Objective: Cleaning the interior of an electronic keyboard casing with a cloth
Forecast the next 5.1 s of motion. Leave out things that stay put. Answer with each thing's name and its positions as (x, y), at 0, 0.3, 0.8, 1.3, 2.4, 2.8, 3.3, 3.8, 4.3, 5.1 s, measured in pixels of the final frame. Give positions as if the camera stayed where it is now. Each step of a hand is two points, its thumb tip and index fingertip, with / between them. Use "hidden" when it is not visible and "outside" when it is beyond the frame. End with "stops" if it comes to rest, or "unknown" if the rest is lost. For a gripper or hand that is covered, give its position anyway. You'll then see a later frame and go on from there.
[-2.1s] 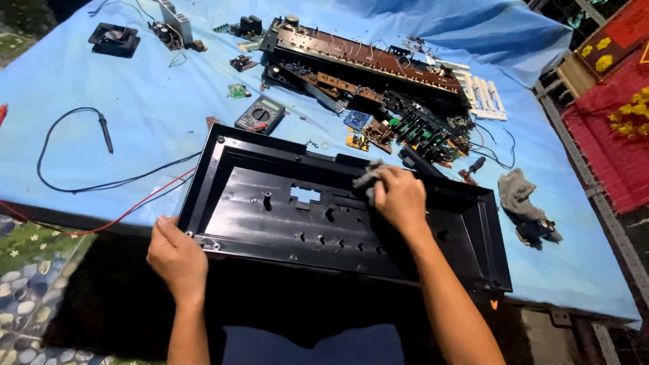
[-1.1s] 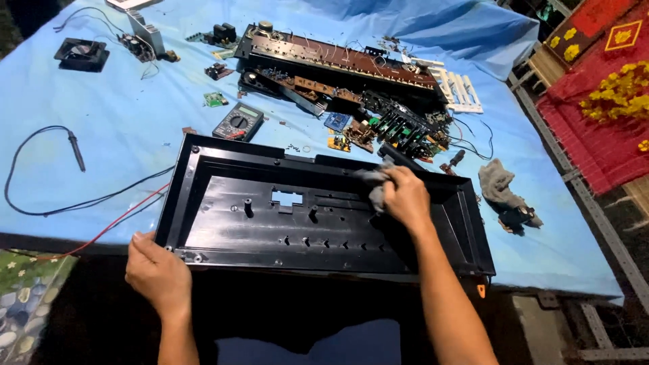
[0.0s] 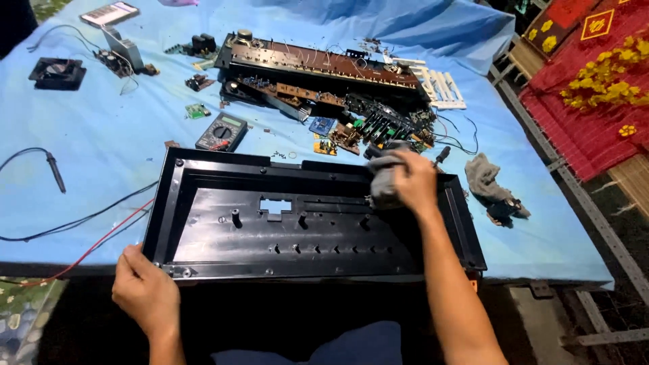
black plastic keyboard casing: (314, 219) (316, 217) (325, 227) (322, 221) (319, 224) (321, 224) (320, 225) (322, 226) (314, 222) (326, 227)
grey cloth: (385, 177) (362, 181) (302, 186) (345, 198) (380, 201) (328, 197) (360, 194) (442, 199) (411, 200) (436, 207)
left hand: (127, 251)/(140, 244) (149, 244)/(143, 244) (203, 209)/(163, 200) (283, 192)/(257, 167) (278, 202)/(259, 169) stops
right hand: (401, 169)/(390, 154) (362, 168)/(348, 163) (304, 158)/(293, 150) (354, 168)/(350, 164) (384, 173)/(391, 179) (328, 166)/(330, 167) (357, 172)/(367, 171) (460, 180)/(453, 165) (389, 175)/(389, 168) (454, 184)/(454, 176)

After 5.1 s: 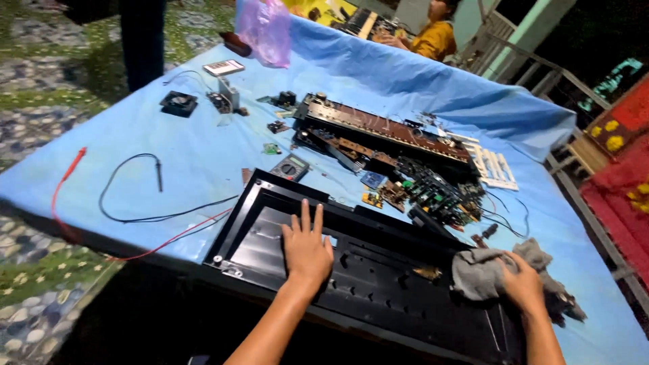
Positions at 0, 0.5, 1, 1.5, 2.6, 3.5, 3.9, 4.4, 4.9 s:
grey cloth: (480, 274) (483, 285) (463, 291) stops
right hand: (499, 262)/(500, 254) (514, 280)/(517, 273) (444, 270)/(443, 253) (405, 247)/(404, 223) (347, 259)/(344, 235) (489, 121)/(509, 102) unknown

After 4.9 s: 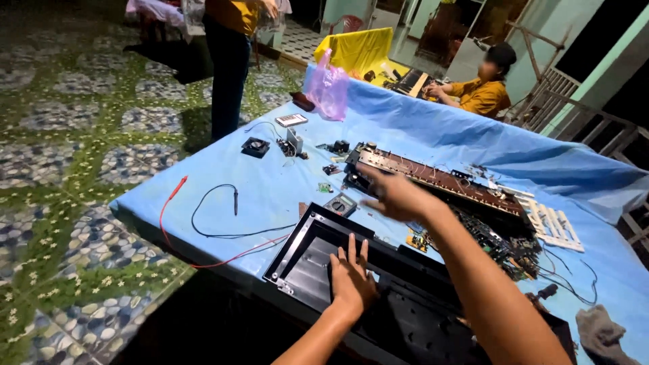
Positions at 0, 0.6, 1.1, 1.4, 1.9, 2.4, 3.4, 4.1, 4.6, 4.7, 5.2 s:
grey cloth: (503, 333) (503, 333) (503, 333) (503, 333) (503, 333) (503, 333) (492, 329) (491, 266) (439, 258) (438, 258) (455, 264)
right hand: (361, 204)/(356, 164) (568, 171)/(612, 144) (563, 165)/(605, 137) (552, 165)/(589, 136) (553, 156)/(595, 121) (545, 150)/(584, 111) (499, 312)/(511, 294) (507, 262)/(519, 252) (446, 261)/(445, 261) (447, 264)/(446, 263) (437, 267)/(437, 262)

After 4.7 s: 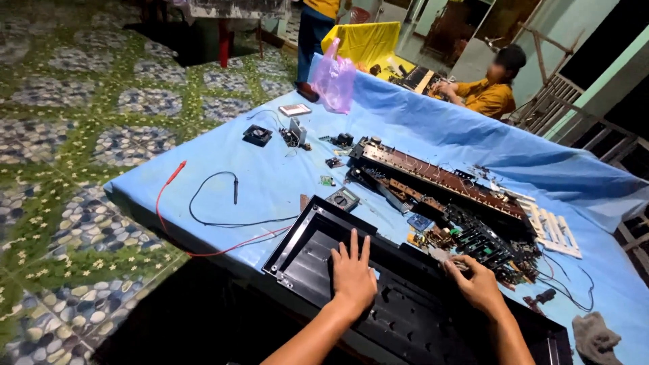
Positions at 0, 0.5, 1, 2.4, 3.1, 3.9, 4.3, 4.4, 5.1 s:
grey cloth: (444, 260) (455, 267) (449, 261) (436, 263) (543, 316) (536, 306) (478, 328) stops
right hand: (448, 265)/(447, 264) (439, 268)/(438, 262) (442, 265)/(440, 257) (437, 271)/(432, 262) (548, 329)/(540, 312) (543, 330)/(546, 304) (585, 230)/(623, 202) (600, 194)/(645, 181) (557, 185)/outside

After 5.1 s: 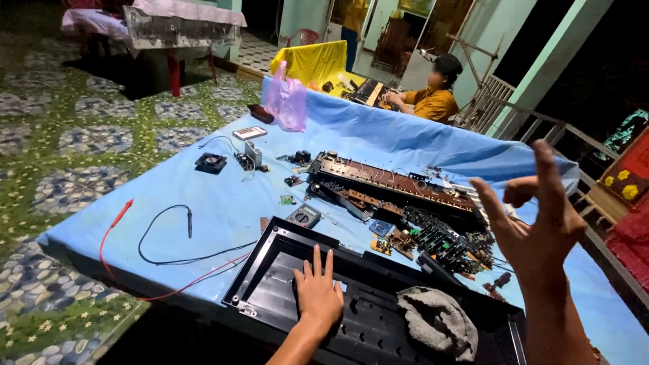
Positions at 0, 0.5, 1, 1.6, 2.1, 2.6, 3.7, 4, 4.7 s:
grey cloth: (438, 321) (438, 321) (424, 315) (427, 305) (404, 291) (406, 294) (497, 326) (498, 326) (531, 338)
right hand: (477, 179)/(541, 148) (443, 286)/(457, 253) (438, 316)/(438, 293) (458, 289)/(450, 269) (397, 264)/(397, 257) (392, 266)/(397, 269) (494, 304)/(500, 302) (508, 302)/(519, 303) (559, 323)/(567, 344)

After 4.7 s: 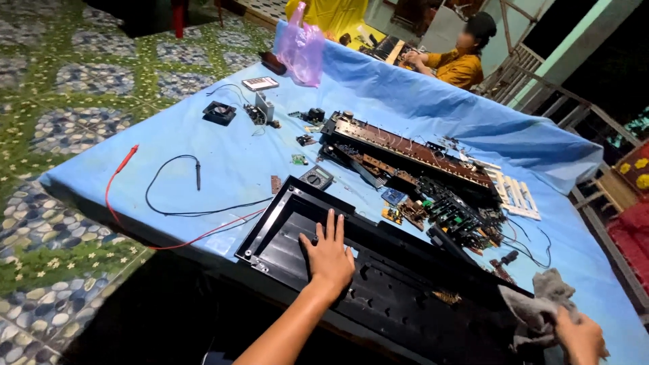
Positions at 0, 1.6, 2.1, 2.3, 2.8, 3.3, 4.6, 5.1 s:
black plastic keyboard casing: (387, 284) (386, 284) (382, 285) (383, 285) (382, 285) (365, 273) stops
grey cloth: (531, 316) hidden hidden hidden (385, 329) (302, 283) (274, 200) (264, 202)
left hand: (350, 248)/(341, 215) (347, 250)/(341, 218) (344, 251)/(338, 220) (344, 252)/(336, 221) (346, 254)/(333, 227) (268, 288)/(270, 269) (249, 253)/(246, 264) (244, 256)/(243, 264)

